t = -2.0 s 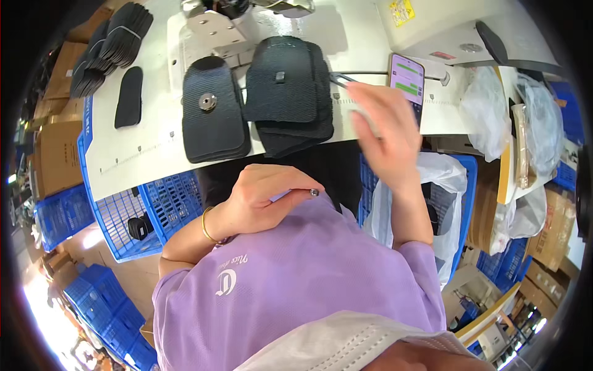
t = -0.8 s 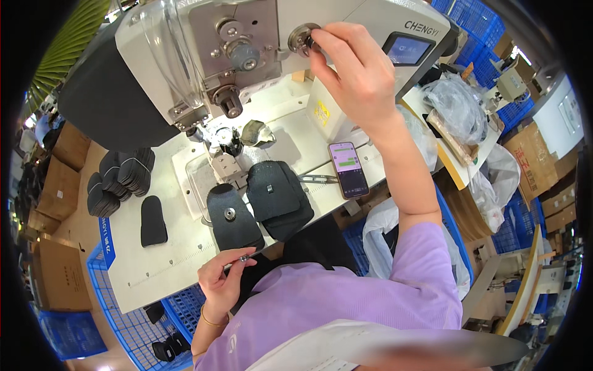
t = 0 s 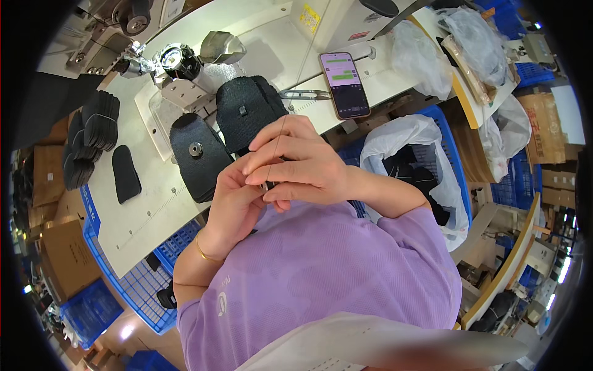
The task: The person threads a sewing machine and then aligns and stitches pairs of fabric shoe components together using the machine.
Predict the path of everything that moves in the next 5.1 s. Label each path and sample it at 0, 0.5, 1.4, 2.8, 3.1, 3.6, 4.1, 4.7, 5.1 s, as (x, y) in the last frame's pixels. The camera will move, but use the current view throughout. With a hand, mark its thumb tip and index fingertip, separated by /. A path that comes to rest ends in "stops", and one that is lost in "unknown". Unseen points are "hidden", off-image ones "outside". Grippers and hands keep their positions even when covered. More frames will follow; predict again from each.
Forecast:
small metal bobbin case: (267, 186) (279, 180) (279, 166) hidden hidden hidden hidden hidden hidden
metal thread snips: (305, 95) (305, 95) hidden (299, 108) (319, 96) (295, 156) (312, 69) stops
smartphone: (344, 85) (344, 85) (344, 85) (363, 75) stops
left hand: (269, 182)/(278, 160) (263, 173)/(272, 151) (275, 164)/(281, 152) (259, 192)/(266, 183) (255, 191)/(262, 181) (260, 190)/(264, 181) (255, 192)/(257, 187) (215, 185)/(219, 172) (205, 180)/(203, 174)
right hand: (267, 198)/(256, 180) (279, 182)/(264, 173) (299, 91)/(281, 119) (295, 97)/(309, 93) (313, 97)/(318, 100) (286, 166)/(283, 161) (260, 141)/(250, 137) (179, 53)/(180, 46) (181, 51)/(186, 36)

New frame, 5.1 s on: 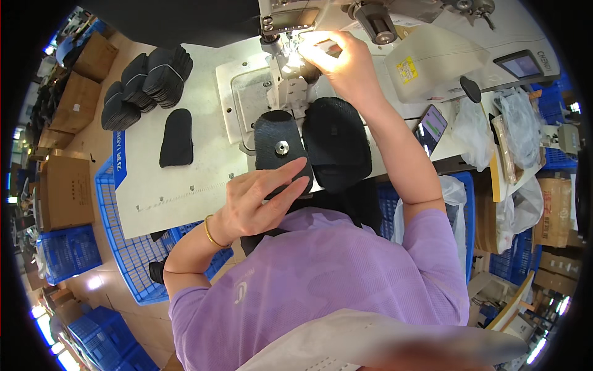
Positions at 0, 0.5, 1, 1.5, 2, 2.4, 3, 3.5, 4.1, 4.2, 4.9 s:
silver metal bobbin: (282, 147) (282, 147) (282, 147) (282, 147) (282, 147) (339, 105) (493, 25) (505, 32) stops
metal bobbin housing cover: hidden hidden hidden hidden (342, 61) (305, 58) stops
left hand: (290, 182)/(300, 178) (281, 181)/(291, 175) (271, 167)/(280, 162) (264, 36)/(266, 20) (275, 31)/(283, 21) (249, 37)/(242, 29) (465, 39)/(456, 53) (452, 48)/(440, 30) (385, 92)/(387, 64) (383, 87)/(384, 63) (456, 31)/(448, 34)
right hand: (303, 50)/(309, 38) (308, 53)/(303, 44) (314, 67)/(305, 49) (311, 44)/(316, 37) (353, 33)/(349, 39) (283, 164)/(276, 149) (485, 37)/(508, 32) unknown

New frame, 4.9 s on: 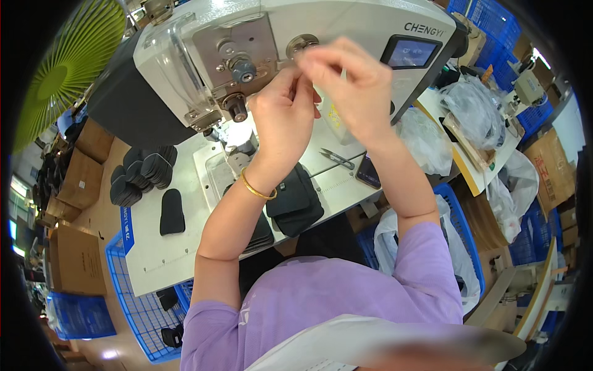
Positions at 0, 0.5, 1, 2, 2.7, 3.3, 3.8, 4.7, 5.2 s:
smartphone: (369, 170) (369, 170) (369, 170) (369, 170) (369, 170) (372, 161) (361, 158) (350, 158) (350, 158)
black layered fabric shoe tongue: (171, 211) (171, 211) (171, 211) (171, 211) (171, 211) (176, 214) (170, 207) (211, 181) (213, 160)
left hand: (313, 73)/(316, 78) (318, 73)/(322, 81) (312, 120)/(310, 120) (317, 137)/(318, 139) (237, 314)/(241, 302) (173, 211)/(161, 215) (166, 201)/(167, 200) (208, 173)/(212, 168) (207, 138)/(213, 137)
right hand: (317, 61)/(316, 53) (336, 49)/(334, 47) (342, 104)/(341, 102) (335, 72)/(341, 83) (262, 148)/(261, 140) (365, 186)/(382, 176) (352, 185)/(365, 180) (265, 136)/(265, 118) (243, 165)/(241, 175)

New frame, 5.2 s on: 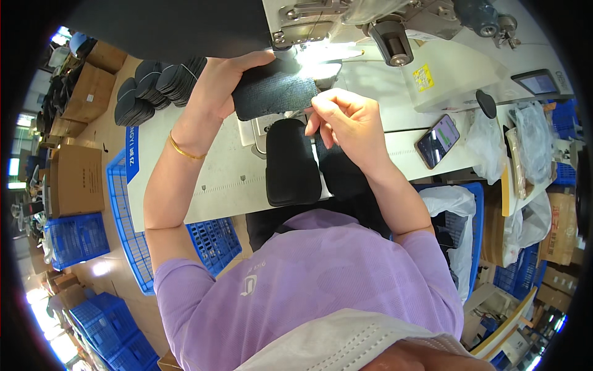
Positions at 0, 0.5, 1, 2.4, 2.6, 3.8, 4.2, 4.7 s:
black layered fabric shoe tongue: (273, 85) (282, 85) (285, 92) (256, 65) (257, 62) (274, 69) (270, 75) (289, 92)
left hand: (266, 53)/(274, 53) (270, 69)/(247, 51) (287, 108)/(290, 80) (277, 103)/(292, 77) (276, 99)/(290, 75) (276, 91)/(284, 78) (285, 103)/(294, 83) (266, 115)/(292, 88)
right hand: (317, 103)/(308, 115) (316, 101)/(307, 113) (311, 105)/(292, 95) (286, 99)/(271, 80) (285, 97)/(273, 75) (288, 106)/(278, 89) (299, 107)/(282, 92) (304, 113)/(287, 104)

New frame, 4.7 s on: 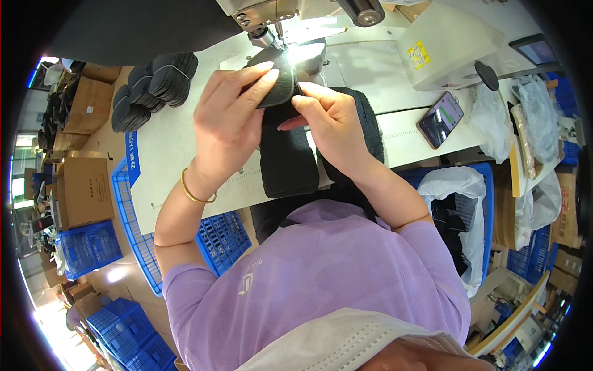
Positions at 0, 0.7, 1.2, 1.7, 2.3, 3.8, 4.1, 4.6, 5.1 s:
black layered fabric shoe tongue: (270, 78) (256, 83) (253, 83) (228, 65) (210, 70) (248, 61) (243, 58) (252, 82) hidden
black fabric shoe tongue lining: (287, 156) (287, 156) (287, 156) (287, 156) (287, 156) (287, 156) (287, 156) (287, 156) (313, 155)
black fabric shoe tongue with label: (362, 119) (362, 119) (362, 119) (362, 119) (362, 119) (362, 119) (362, 119) (362, 119) (332, 127)
left hand: (253, 105)/(274, 74) (273, 118)/(286, 99) (280, 118)/(289, 100) (265, 90)/(274, 75) (267, 73)/(272, 56) (276, 103)/(286, 77) (267, 91)/(281, 69) (214, 57)/(228, 50) (260, 131)/(247, 107)
right hand: (291, 98)/(273, 92) (302, 108)/(290, 120) (302, 108)/(296, 126) (296, 80)/(292, 102) (295, 89)/(281, 97) (295, 92)/(278, 93) (294, 86)/(278, 91) (314, 112)/(330, 83) (327, 148)/(347, 115)

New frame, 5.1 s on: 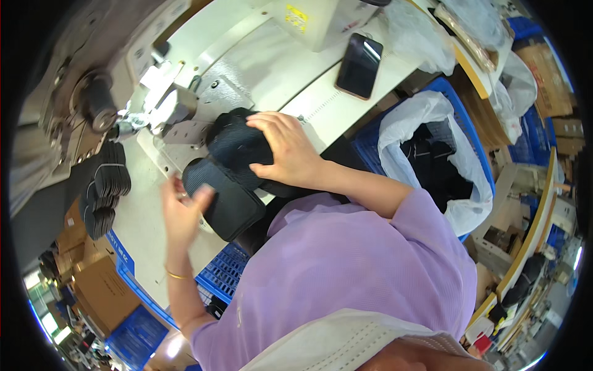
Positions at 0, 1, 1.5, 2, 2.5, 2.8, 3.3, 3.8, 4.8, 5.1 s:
black fabric shoe tongue lining: (222, 198) (150, 217) (152, 213) (134, 196) (126, 177) (124, 175) (133, 172) (114, 170) (100, 175) (117, 183)
black fabric shoe tongue with label: (240, 148) (180, 179) (184, 176) hidden hidden hidden hidden hidden hidden hidden
left hand: (195, 182)/(174, 167) (158, 194)/(148, 184) (156, 190)/(144, 182) (144, 158)/(134, 149) (127, 125)/(126, 114) (143, 138)/(123, 130) (165, 163)/(156, 150) (168, 170)/(157, 149) (162, 152)/(152, 140) (139, 160)/(135, 145)
right hand: (255, 163)/(253, 125) (219, 183)/(216, 180) (221, 180)/(219, 173) (200, 161)/(198, 162) (176, 137)/(178, 148) (175, 139)/(175, 148) (175, 154)/(164, 157) (172, 156)/(160, 166) (169, 155)/(147, 147) (167, 160)/(152, 151)

